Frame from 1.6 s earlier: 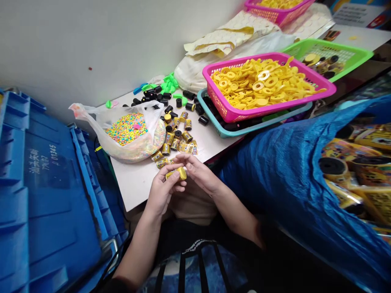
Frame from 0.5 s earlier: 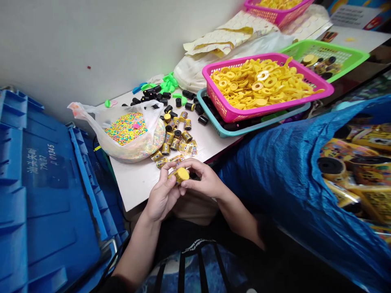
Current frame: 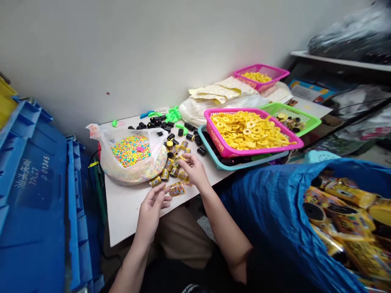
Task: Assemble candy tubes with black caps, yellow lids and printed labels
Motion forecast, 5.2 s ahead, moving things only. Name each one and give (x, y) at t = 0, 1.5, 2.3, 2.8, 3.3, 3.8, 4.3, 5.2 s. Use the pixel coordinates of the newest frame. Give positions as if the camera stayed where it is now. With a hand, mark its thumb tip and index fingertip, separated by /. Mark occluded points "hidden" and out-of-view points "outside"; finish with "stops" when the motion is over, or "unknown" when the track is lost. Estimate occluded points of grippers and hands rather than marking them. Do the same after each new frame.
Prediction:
black tube with yellow lid: hidden (210, 191) (193, 186) (185, 193) (181, 205) (182, 209) (176, 206) (183, 209)
printed yellow label sleeve: hidden hidden (177, 196) (176, 196) (178, 205) (179, 210) (171, 203) (179, 209)
left hand: (165, 191)/(165, 185) (181, 176)/(181, 187) (174, 195)/(173, 191) (172, 193)/(174, 192) (188, 211)/(185, 198) (191, 216)/(186, 203) (182, 203)/(175, 197) (189, 217)/(186, 202)
right hand: (177, 162)/(179, 157) (206, 175)/(199, 182) (197, 189)/(197, 179) (186, 201)/(187, 188) (191, 198)/(177, 195) (190, 206)/(184, 204) (178, 218)/(174, 201) (193, 211)/(181, 203)

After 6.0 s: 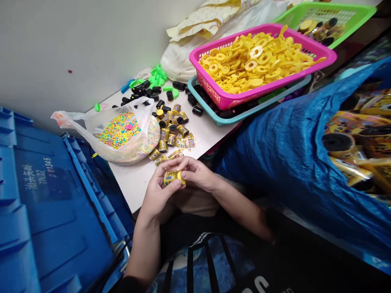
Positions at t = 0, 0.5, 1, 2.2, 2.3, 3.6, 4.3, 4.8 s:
black tube with yellow lid: (175, 177) (175, 176) (178, 173) (177, 172) (178, 171) (179, 173) (178, 165) (157, 119)
printed yellow label sleeve: (171, 177) (169, 176) (176, 174) (175, 173) (177, 172) (177, 175) (177, 167) (157, 121)
left hand: (181, 180)/(178, 164) (172, 178)/(171, 171) (167, 173)/(171, 168) (172, 175)/(172, 160) (173, 178)/(172, 160) (185, 176)/(179, 165) (173, 168)/(174, 162) (151, 160)/(158, 156)
right hand: (183, 174)/(179, 172) (177, 186)/(169, 170) (183, 182)/(177, 163) (187, 179)/(182, 162) (183, 179)/(182, 162) (194, 163)/(184, 160) (180, 166)/(175, 156) (156, 115)/(152, 113)

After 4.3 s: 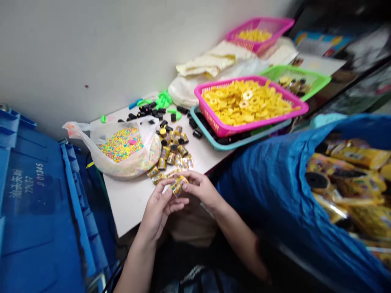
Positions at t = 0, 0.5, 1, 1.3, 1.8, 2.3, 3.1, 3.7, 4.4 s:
black tube with yellow lid: (178, 185) (163, 138) (155, 164) (160, 156) hidden hidden hidden hidden hidden
printed yellow label sleeve: (177, 186) (162, 139) (154, 165) (159, 158) hidden hidden hidden hidden hidden
black tube with yellow lid: hidden hidden hidden hidden hidden (195, 152) (203, 161) (185, 162) (193, 171)
printed yellow label sleeve: hidden hidden hidden hidden hidden hidden hidden (167, 160) (169, 182)
left hand: (174, 187)/(174, 181) (152, 177)/(158, 173) (161, 165)/(155, 155) (166, 168)/(157, 154) (165, 176)/(170, 173) (188, 164)/(187, 165) (172, 162)/(177, 161) (169, 165)/(164, 155) (165, 180)/(165, 176)
right hand: (181, 186)/(176, 175) (162, 134)/(158, 132) (157, 161)/(162, 158) (163, 154)/(166, 152) (165, 131)/(164, 124) (192, 155)/(194, 144) (194, 158)/(198, 159) (172, 163)/(179, 157) (192, 167)/(188, 159)

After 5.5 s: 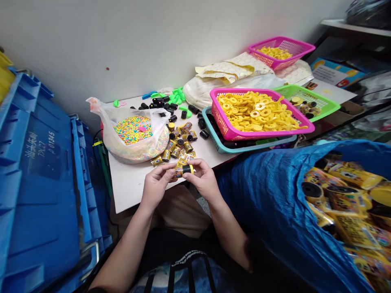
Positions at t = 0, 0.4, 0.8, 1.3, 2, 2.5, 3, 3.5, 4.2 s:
black tube with yellow lid: (186, 169) (176, 179) (179, 188) (170, 189) (185, 194) (169, 179) (175, 177) (175, 171) (179, 197)
printed yellow label sleeve: (178, 170) (173, 180) (176, 188) (166, 188) (182, 194) (167, 179) (175, 178) (172, 171) (176, 197)
left hand: (176, 171)/(176, 166) (186, 185)/(184, 173) (189, 192)/(187, 180) (179, 191)/(172, 184) (196, 202)/(195, 189) (176, 178)/(173, 176) (181, 179)/(180, 175) (182, 171)/(178, 169) (192, 206)/(191, 192)
right hand: (182, 176)/(186, 165) (187, 174)/(176, 169) (188, 182)/(183, 178) (169, 199)/(167, 182) (193, 196)/(189, 191) (187, 176)/(182, 173) (188, 159)/(190, 156) (189, 169)/(186, 162) (189, 199)/(184, 187)

